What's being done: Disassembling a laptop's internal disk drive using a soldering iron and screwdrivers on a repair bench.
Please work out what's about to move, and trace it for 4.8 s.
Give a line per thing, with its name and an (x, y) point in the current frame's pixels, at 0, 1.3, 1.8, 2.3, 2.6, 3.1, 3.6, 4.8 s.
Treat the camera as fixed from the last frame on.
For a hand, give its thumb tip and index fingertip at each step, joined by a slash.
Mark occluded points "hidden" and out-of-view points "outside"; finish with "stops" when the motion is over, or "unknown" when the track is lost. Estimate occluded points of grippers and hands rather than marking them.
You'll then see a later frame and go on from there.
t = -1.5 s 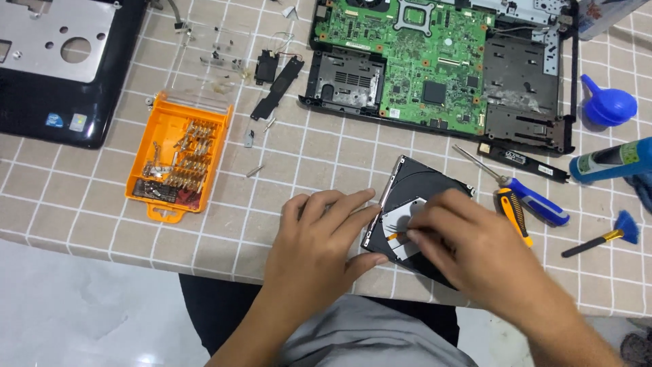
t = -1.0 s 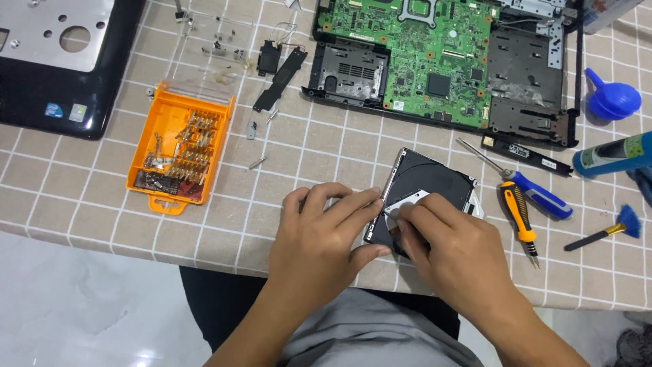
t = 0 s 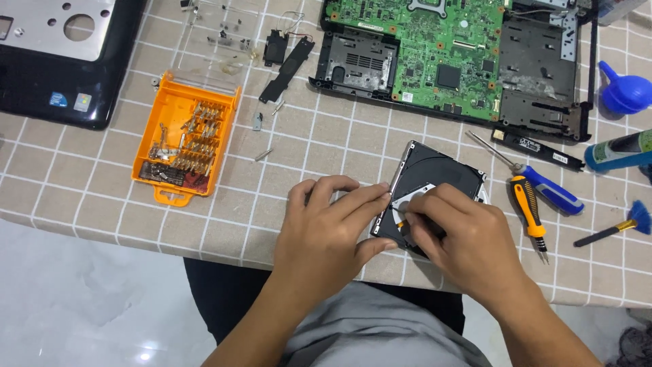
black and silver optical disk drive: (427, 198) (435, 206) (436, 201) (436, 202) (438, 203) (440, 210) (434, 215) (366, 174)
left hand: (392, 243)/(385, 200) (392, 246)/(394, 208) (391, 249)/(403, 234) (394, 241)/(404, 239) (396, 242)/(406, 241) (392, 237)/(406, 243) (388, 244)/(402, 244) (353, 270)/(363, 233)
right hand: (411, 215)/(409, 212) (446, 254)/(438, 239) (429, 246)/(430, 239) (426, 243)/(430, 240) (431, 244)/(433, 240) (500, 214)/(504, 208) (479, 231)/(486, 208) (372, 160)/(359, 132)

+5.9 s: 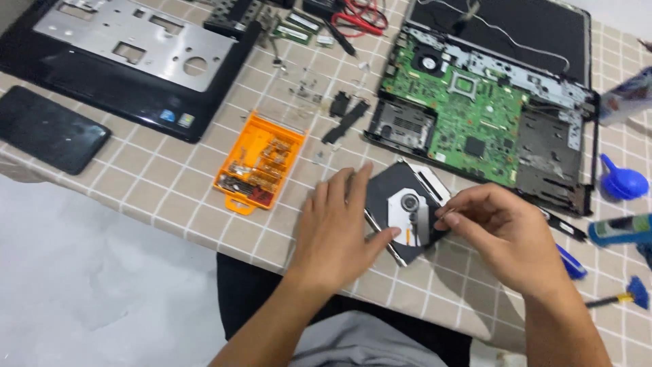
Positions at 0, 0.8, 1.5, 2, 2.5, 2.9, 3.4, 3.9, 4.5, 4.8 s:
black and silver optical disk drive: (407, 210) (445, 223) (450, 229) (455, 230) (449, 227) (456, 229) (453, 226) (421, 195) (377, 244) (412, 291)
silver screwdriver bit: (441, 216) (425, 251) hidden hidden hidden hidden hidden (480, 251) (459, 273) (457, 260)
left hand: (394, 231)/(367, 165) (404, 249)/(413, 192) (406, 256)/(421, 208) (405, 260)/(423, 213) (408, 254)/(420, 205) (408, 255)/(422, 208) (408, 255)/(421, 207) (401, 239)/(390, 210) (415, 272)/(378, 251) (406, 261)/(393, 235)
right hand: (446, 218)/(448, 207) (438, 259)/(435, 255) (434, 253)/(435, 248) (436, 257)/(429, 249) (433, 255)/(432, 254) (432, 254)/(433, 254) (435, 255)/(433, 253) (490, 252)/(496, 252) (470, 271)/(475, 269) (468, 266)/(469, 264)

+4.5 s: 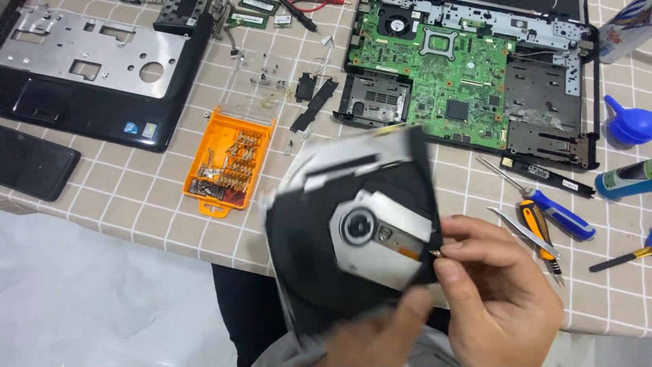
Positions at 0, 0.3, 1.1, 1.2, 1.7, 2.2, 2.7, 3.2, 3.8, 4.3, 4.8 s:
black and silver optical disk drive: (352, 230) (395, 276) (415, 291) (415, 292) (418, 298) (418, 301) (420, 301) (419, 299) (395, 246) (415, 230) (419, 227)
silver screwdriver bit: (436, 253) (437, 237) (412, 234) (413, 235) (410, 242) (412, 247) (412, 245) (411, 245) (414, 218) (415, 197) (408, 194)
left hand: (392, 256)/(356, 237) (382, 245)/(373, 218) (455, 352)/(365, 230) (455, 357)/(365, 229) (454, 360)/(374, 241) outside/(391, 259) (455, 362)/(393, 257) outside/(392, 256) (435, 310)/(360, 234) (396, 245)/(372, 214) (394, 192)/(393, 193)
right hand: (446, 249)/(452, 247) (448, 243)/(450, 240) (420, 242)/(420, 240) (420, 245)/(419, 243) (418, 250)/(415, 243) (416, 254)/(423, 251) (413, 254)/(424, 255) (412, 253)/(427, 254) (428, 236)/(434, 233) (423, 202)/(424, 198) (420, 196)/(417, 195)

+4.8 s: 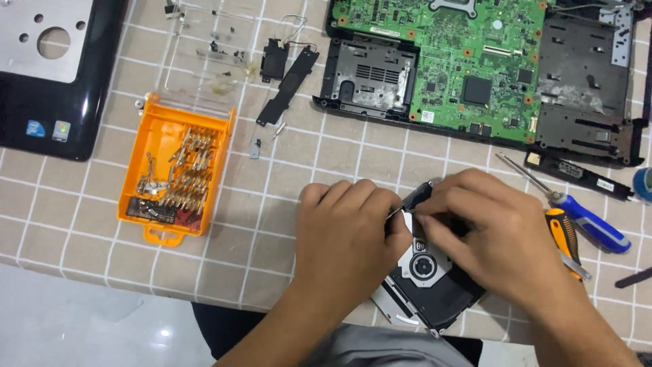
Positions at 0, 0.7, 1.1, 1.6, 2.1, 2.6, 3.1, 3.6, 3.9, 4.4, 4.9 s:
silver screwdriver bit: (410, 212) (408, 212) (411, 212) (411, 211) (409, 213) (409, 212) (407, 213) (403, 213) (401, 213) (402, 229) (401, 229)
left hand: (393, 212)/(392, 214) (395, 205)/(393, 212) (394, 211)/(397, 210) (401, 215)/(396, 211) (395, 214)/(396, 214) (390, 216)/(397, 213) (390, 216)/(397, 212) (381, 222)/(394, 214) (381, 226)/(394, 217) (387, 236)/(402, 214) (387, 236)/(399, 205)
right hand: (425, 216)/(421, 214) (416, 217)/(421, 215) (420, 218)/(420, 214) (420, 218)/(421, 211) (417, 215)/(420, 211) (422, 217)/(421, 212) (422, 213)/(419, 211) (419, 214)/(414, 213) (417, 225)/(413, 222) (415, 240)/(415, 239) (416, 243)/(416, 245)

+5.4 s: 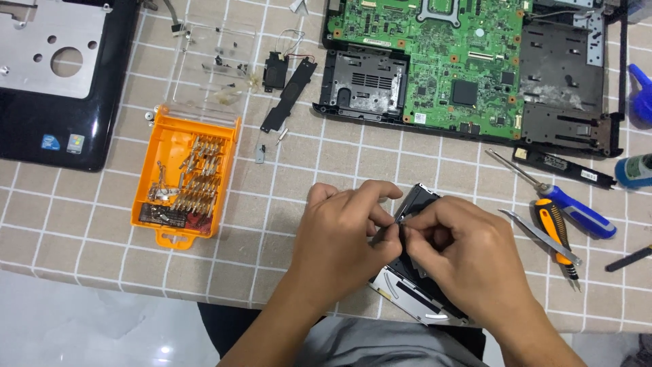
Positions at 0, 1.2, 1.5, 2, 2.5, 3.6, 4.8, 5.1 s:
black and silver optical disk drive: (419, 260) (431, 255) (430, 255) (449, 252) (452, 254) (444, 248) stops
orange and black screwdriver: (555, 234) (555, 234) (555, 234) (555, 234) hidden (615, 220) (449, 150) (443, 161)
silver screwdriver bit: (399, 220) (460, 205) (463, 208) (438, 208) (436, 204) (389, 203) (331, 186) (348, 190)
pointed silver screwdriver bit: (576, 284) (576, 284) (576, 284) (576, 284) hidden hidden (307, 164) (305, 164)
left hand: (386, 230)/(397, 200) (393, 222)/(405, 196) (392, 222)/(402, 194) (419, 229)/(418, 194) (416, 228)/(423, 204) (385, 208)/(381, 205) (309, 183)/(310, 155) (338, 188)/(336, 184)
right hand: (412, 237)/(412, 239) (473, 209)/(472, 209) (474, 214)/(473, 214) (452, 214)/(448, 208) (451, 205)/(445, 200) (592, 245)/(604, 230) (438, 155)/(441, 154) (428, 165)/(445, 163)

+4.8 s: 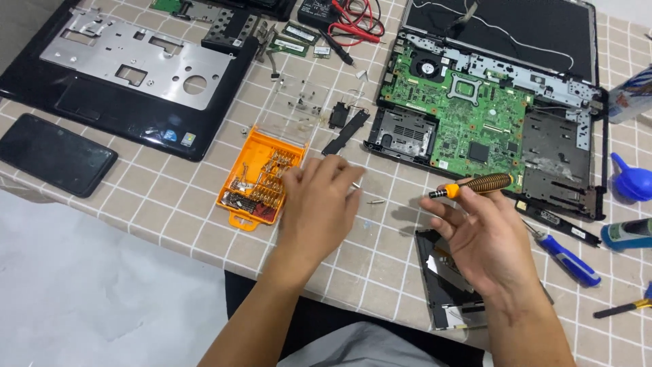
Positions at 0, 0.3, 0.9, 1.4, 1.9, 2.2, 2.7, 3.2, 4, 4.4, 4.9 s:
black and silver optical disk drive: (458, 277) (458, 277) (458, 277) (458, 277) (458, 277) (461, 277) (459, 282) (458, 284) (456, 283) (459, 283) (442, 269)
orange and black screwdriver: (472, 187) (466, 194) (482, 209) (496, 217) (497, 242) (503, 228) (498, 236) (492, 239) (489, 238) (507, 229) (521, 221)
silver screwdriver bit: (376, 202) (392, 204) (431, 209) (439, 216) (454, 230) (451, 232) (456, 232) (450, 232) (441, 230) (462, 223) (490, 199)
left hand: (360, 197)/(364, 176) (382, 203)/(381, 200) (421, 211)/(423, 213) (439, 222)/(434, 206) (458, 239)/(454, 223) (448, 253)/(437, 226) (441, 243)/(447, 232) (439, 241)/(445, 236) (439, 242)/(441, 231) (441, 242)/(444, 217) (433, 227)/(432, 215)
right hand: (463, 190)/(465, 189) (454, 196)/(467, 196) (470, 208)/(474, 204) (485, 218)/(503, 210) (486, 249)/(485, 232) (494, 236)/(483, 218) (478, 232)/(482, 228) (475, 232)/(480, 228) (474, 234)/(480, 227) (493, 226)/(498, 218) (499, 209)/(513, 216)

